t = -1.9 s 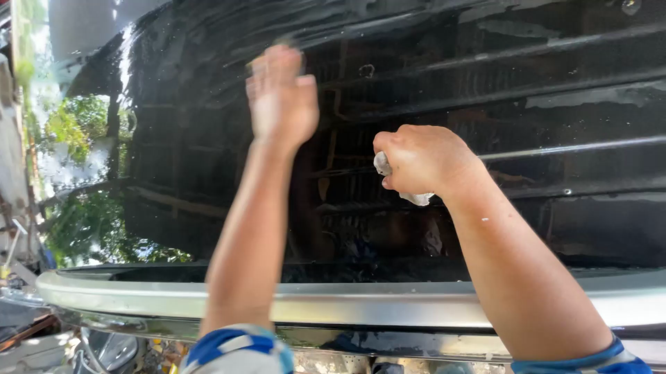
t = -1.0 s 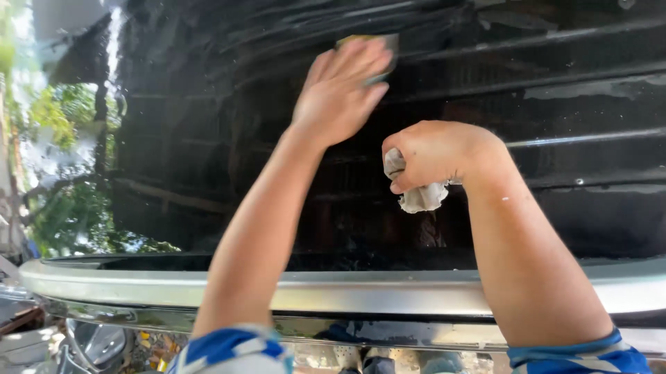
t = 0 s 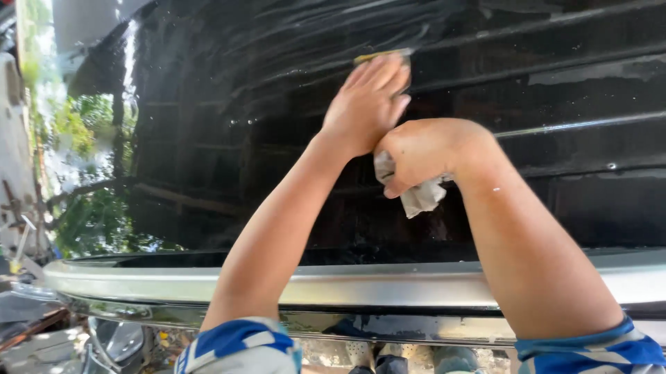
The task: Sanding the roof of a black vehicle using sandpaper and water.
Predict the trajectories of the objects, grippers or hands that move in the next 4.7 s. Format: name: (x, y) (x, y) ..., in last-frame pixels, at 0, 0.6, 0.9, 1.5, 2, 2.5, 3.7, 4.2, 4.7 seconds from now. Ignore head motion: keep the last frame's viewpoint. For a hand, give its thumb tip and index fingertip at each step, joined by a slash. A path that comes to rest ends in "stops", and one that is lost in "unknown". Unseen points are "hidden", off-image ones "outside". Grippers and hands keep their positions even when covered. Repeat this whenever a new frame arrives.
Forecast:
gray sandpaper pad: (385, 64) (341, 81) (363, 116) (377, 92) (410, 122) (391, 80) (292, 114) (348, 81) (283, 104)
crumpled off-white rag: (416, 189) (371, 141) (381, 175) (350, 149) (370, 148) (367, 154) (332, 187) (340, 198) (350, 269)
left hand: (404, 100)/(402, 67) (320, 94)/(345, 88) (371, 132)/(373, 99) (326, 120)/(347, 101) (374, 144)/(364, 133) (375, 143)/(356, 133) (343, 177)/(322, 163) (373, 221)/(369, 197) (377, 276)/(372, 260)
right hand: (396, 197)/(392, 172) (369, 148)/(380, 77) (401, 108)/(414, 88) (371, 128)/(387, 64) (370, 162)/(380, 108) (356, 134)/(368, 97) (289, 144)/(281, 102) (343, 113)/(341, 69) (285, 138)/(269, 105)

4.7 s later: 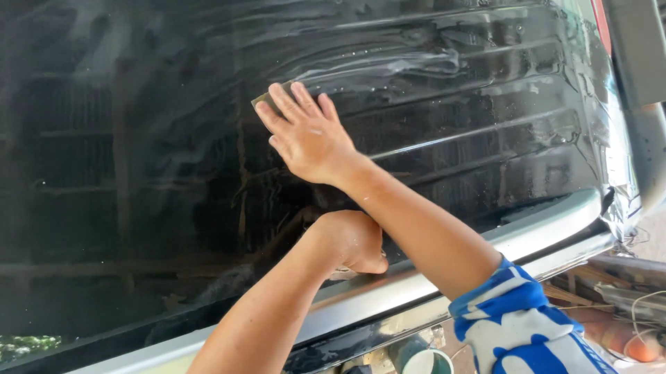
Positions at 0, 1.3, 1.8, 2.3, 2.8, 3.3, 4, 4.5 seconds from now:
gray sandpaper pad: (277, 106) (410, 86) (403, 92) (379, 105) (370, 112) (331, 122) (432, 95) (436, 85)
left hand: (379, 264)/(362, 256) (372, 258)/(365, 254) (361, 255)/(361, 252) (360, 253)/(362, 251) (365, 254)/(361, 250) (363, 255)/(363, 251) (367, 253)/(364, 253) (366, 249)/(360, 246)
right hand: (273, 142)/(263, 106) (392, 107)/(397, 75) (394, 115)/(391, 84) (391, 123)/(367, 97) (379, 128)/(358, 105) (337, 135)/(318, 120) (411, 112)/(418, 85) (412, 115)/(422, 83)

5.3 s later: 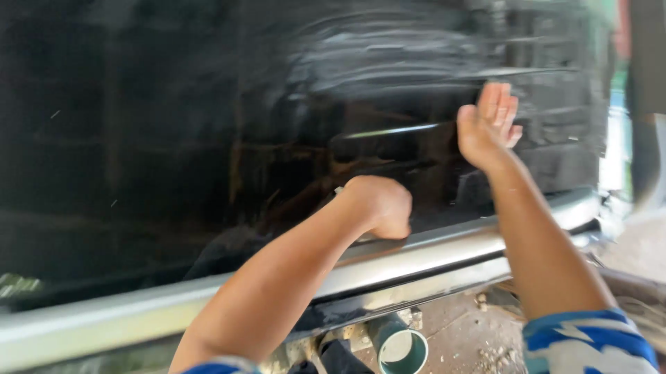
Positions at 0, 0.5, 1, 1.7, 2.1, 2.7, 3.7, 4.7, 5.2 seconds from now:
gray sandpaper pad: (496, 100) (499, 116) (497, 117) (402, 122) (441, 139) (446, 146) (309, 123) (302, 66) (276, 78)
crumpled off-white rag: (360, 231) (319, 218) (276, 227) (271, 228) (272, 228) (270, 232) (269, 239) stops
left hand: (399, 228)/(390, 224) (333, 225)/(313, 195) (291, 219)/(264, 209) (283, 220)/(254, 211) (284, 224)/(256, 213) (283, 226)/(255, 216) (280, 233)/(254, 222) (280, 233)/(255, 218) (283, 234)/(260, 218)
right hand: (466, 110)/(493, 87) (472, 119)/(502, 97) (471, 118)/(499, 99) (372, 142)/(395, 107) (416, 155)/(433, 125) (418, 158)/(432, 128) (293, 163)/(294, 128) (287, 98)/(292, 56) (261, 108)/(264, 71)

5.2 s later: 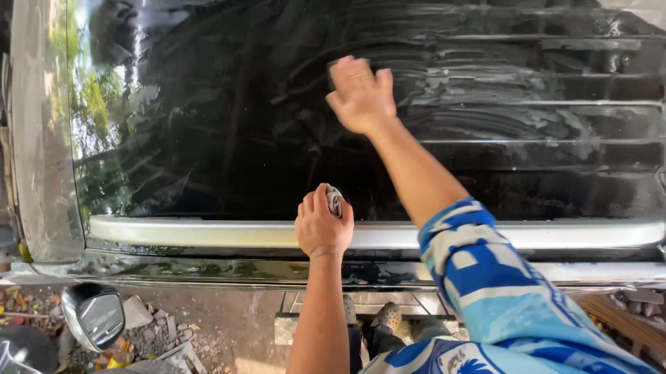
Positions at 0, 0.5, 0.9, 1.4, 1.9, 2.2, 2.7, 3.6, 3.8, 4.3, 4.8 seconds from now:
gray sandpaper pad: (346, 74) (381, 129) (366, 130) (408, 137) (429, 144) (412, 145) (382, 149) (512, 144) (393, 160) (406, 167) (483, 160)
crumpled off-white rag: (333, 201) (333, 199) (331, 194) (334, 197) (335, 197) (333, 195) (324, 193) (315, 197) stops
left hand: (342, 198)/(325, 183) (343, 197)/(324, 183) (343, 197)/(324, 183) (345, 194)/(325, 181) (344, 194)/(323, 182) (342, 194)/(324, 182) (334, 193)/(317, 182) (325, 197)/(308, 189) stops
right hand: (332, 97)/(336, 69) (370, 153)/(375, 124) (348, 150)/(362, 119) (380, 152)/(400, 124) (409, 157)/(419, 139) (406, 167)/(403, 141) (383, 171)/(383, 144) (485, 158)/(499, 144) (379, 179)/(395, 153) (391, 188)/(404, 174) (475, 174)/(485, 167)

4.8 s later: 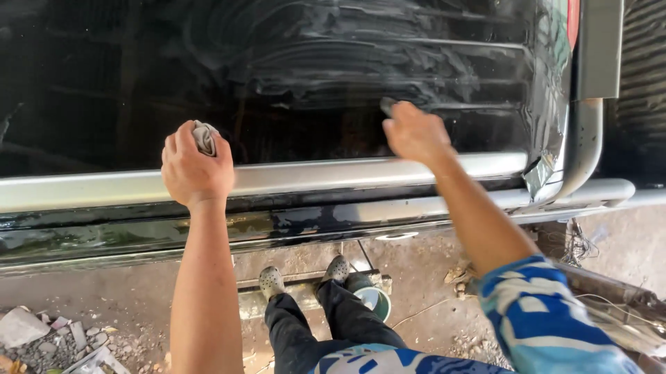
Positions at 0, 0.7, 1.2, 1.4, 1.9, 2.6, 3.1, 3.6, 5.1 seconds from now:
gray sandpaper pad: (395, 109) (320, 117) (331, 138) (212, 90) (338, 134) (315, 144) (369, 103) (310, 117) (443, 74)
crumpled off-white rag: (204, 138) (208, 141) (200, 144) (199, 143) (202, 143) (202, 146) (199, 148) (209, 143) (217, 124)
left hand: (217, 138)/(194, 126) (218, 136)/(194, 122) (211, 138)/(188, 126) (209, 139)/(184, 126) (212, 139)/(187, 128) (211, 142)/(186, 131) (211, 141)/(186, 130) (221, 138)/(195, 125) (223, 119)/(204, 108)
right hand: (387, 123)/(398, 119) (329, 141)/(317, 113) (348, 162)/(322, 133) (223, 121)/(205, 76) (352, 160)/(328, 135) (343, 151)/(309, 157) (360, 137)/(360, 97) (315, 136)/(309, 111) (420, 82)/(433, 78)

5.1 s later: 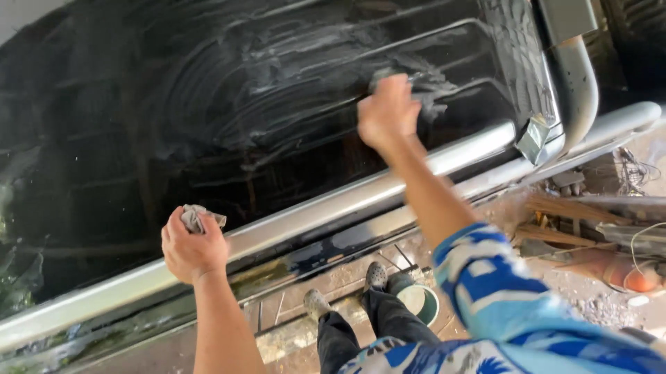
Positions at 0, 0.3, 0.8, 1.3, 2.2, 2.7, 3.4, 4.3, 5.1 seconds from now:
gray sandpaper pad: (387, 86) (331, 107) (278, 118) (279, 108) (398, 53) (269, 88) (306, 66) (358, 34) (249, 106)
crumpled off-white rag: (199, 219) (191, 224) (191, 218) (194, 215) (192, 224) (189, 222) (184, 232) stops
left hand: (201, 214)/(183, 211) (194, 216)/(174, 212) (193, 208)/(173, 205) (194, 213)/(176, 207) (192, 220)/(173, 215) (189, 218)/(172, 216) (183, 224)/(164, 220) stops
right hand: (367, 103)/(379, 92) (335, 133)/(332, 106) (279, 144)/(277, 112) (272, 131)/(279, 104) (387, 76)/(395, 58) (276, 107)/(270, 85) (305, 94)/(305, 66) (337, 51)/(360, 33) (250, 127)/(253, 100)

